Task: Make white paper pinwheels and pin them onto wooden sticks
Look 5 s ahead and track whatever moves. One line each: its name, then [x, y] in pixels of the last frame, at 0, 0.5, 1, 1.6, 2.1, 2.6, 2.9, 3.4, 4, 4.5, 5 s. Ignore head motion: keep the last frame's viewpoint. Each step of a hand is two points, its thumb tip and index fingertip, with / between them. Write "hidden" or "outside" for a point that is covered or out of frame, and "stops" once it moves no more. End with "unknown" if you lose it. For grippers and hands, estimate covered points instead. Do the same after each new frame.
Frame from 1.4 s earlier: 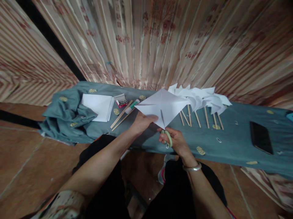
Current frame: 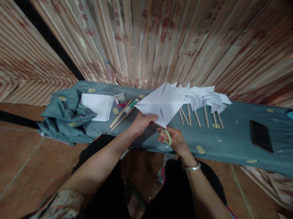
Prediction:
white paper square with diagonal slits: [161, 104] [161, 104] [161, 105] [162, 106] [162, 106] [160, 105] [153, 100] [155, 113] [161, 117] [158, 108] [156, 103]
scissors with light green handles: [165, 129] [165, 129] [165, 129] [167, 130] [166, 130] [164, 131] [164, 132] [194, 115] [183, 116] [176, 111] [174, 108]
left hand: [159, 117]/[157, 116] [160, 117]/[158, 115] [161, 119]/[158, 117] [161, 120]/[159, 119] [161, 119]/[160, 118] [160, 117]/[157, 115] [153, 112]/[150, 108] [151, 124]/[151, 119] [154, 126]/[155, 123] [157, 116]/[157, 110] [160, 112]/[158, 111]
right hand: [158, 134]/[156, 132] [161, 132]/[156, 132] [161, 131]/[155, 131] [161, 131]/[157, 132] [159, 132]/[158, 133] [158, 133]/[155, 134] [161, 138]/[158, 139] [182, 121]/[183, 118] [172, 124]/[175, 120] [164, 116]/[168, 115] [162, 112]/[167, 112]

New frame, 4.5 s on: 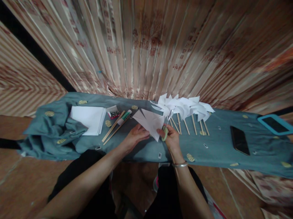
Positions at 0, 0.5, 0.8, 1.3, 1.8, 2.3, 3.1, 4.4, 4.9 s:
white paper square with diagonal slits: [150, 122] [148, 118] [147, 114] [150, 118] [147, 119] [146, 116] [140, 107] [145, 112] [145, 112]
scissors with light green handles: [167, 124] [165, 122] [168, 124] [171, 128] [167, 130] [165, 131] [150, 144] stops
left hand: [149, 132]/[149, 124] [152, 127]/[150, 125] [153, 127]/[149, 121] [155, 129]/[150, 121] [152, 130]/[147, 122] [147, 128]/[144, 123] [143, 119]/[140, 115] [146, 124]/[143, 120] [145, 125]/[143, 121]
right hand: [156, 130]/[160, 127] [154, 126]/[159, 125] [156, 128]/[161, 126] [159, 131]/[162, 132] [155, 134]/[160, 130] [155, 134]/[157, 131] [144, 151]/[142, 146] stops

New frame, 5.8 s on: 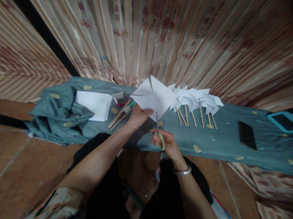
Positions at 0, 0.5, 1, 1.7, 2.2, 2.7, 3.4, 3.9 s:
white paper square with diagonal slits: [154, 97] [153, 98] [156, 100] [157, 101] [158, 102] [158, 103] [160, 104] [160, 106]
left hand: [154, 112]/[152, 107] [154, 111]/[152, 107] [156, 113]/[153, 109] [157, 115]/[155, 111] [158, 117]/[156, 113] [158, 117]/[156, 113] [159, 119]/[158, 117] [159, 120]/[158, 118]

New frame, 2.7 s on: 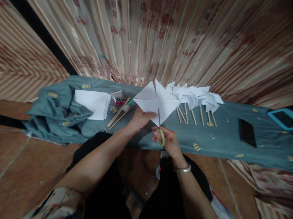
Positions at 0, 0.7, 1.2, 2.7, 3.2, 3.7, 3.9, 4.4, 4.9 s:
white paper square with diagonal slits: [157, 101] [159, 102] [159, 104] [154, 102] [149, 116] [148, 119] stops
scissors with light green handles: [159, 127] [161, 127] [161, 126] [160, 131] [182, 129] [183, 128] [180, 130] [176, 127] [176, 127]
left hand: [157, 115]/[155, 111] [158, 118]/[157, 115] [158, 118]/[157, 116] [154, 114]/[152, 110] [149, 125]/[148, 121] unknown
right hand: [153, 132]/[152, 130] [154, 131]/[153, 130] [154, 130]/[153, 131] [154, 137]/[154, 133] [185, 137]/[189, 130] [185, 136]/[189, 131] [181, 134]/[185, 131] [177, 130]/[181, 127] [177, 128]/[180, 127]

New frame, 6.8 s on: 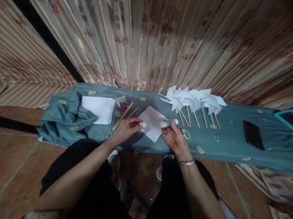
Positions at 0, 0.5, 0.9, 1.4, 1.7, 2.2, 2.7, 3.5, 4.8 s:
green and white glue stick: [169, 123] [168, 121] [166, 120] [166, 114] [163, 115] [159, 116] [157, 117] [158, 117] [156, 118]
white glue stick cap: [143, 125] [133, 125] stops
left hand: [143, 127]/[143, 123] [135, 128]/[137, 123] [132, 129]/[135, 123] [153, 142]/[158, 130] [152, 143]/[155, 131] stops
right hand: [170, 121]/[168, 122] [172, 117]/[168, 120] [170, 115]/[165, 119] [159, 117]/[161, 115] unknown

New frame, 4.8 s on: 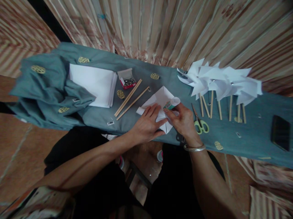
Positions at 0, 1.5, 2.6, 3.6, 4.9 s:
green and white glue stick: [171, 104] [172, 101] [178, 104] [194, 104] [180, 102]
white glue stick cap: [140, 111] [140, 111] [140, 111] [142, 108] [159, 100]
left hand: [163, 133]/[167, 120] [163, 133]/[167, 120] [164, 134]/[168, 120] [143, 113]/[148, 110] [160, 103]/[157, 100]
right hand: [165, 109]/[167, 107] [165, 106]/[167, 105] [170, 107]/[170, 106] [192, 104]/[191, 105] [180, 101]/[179, 102]

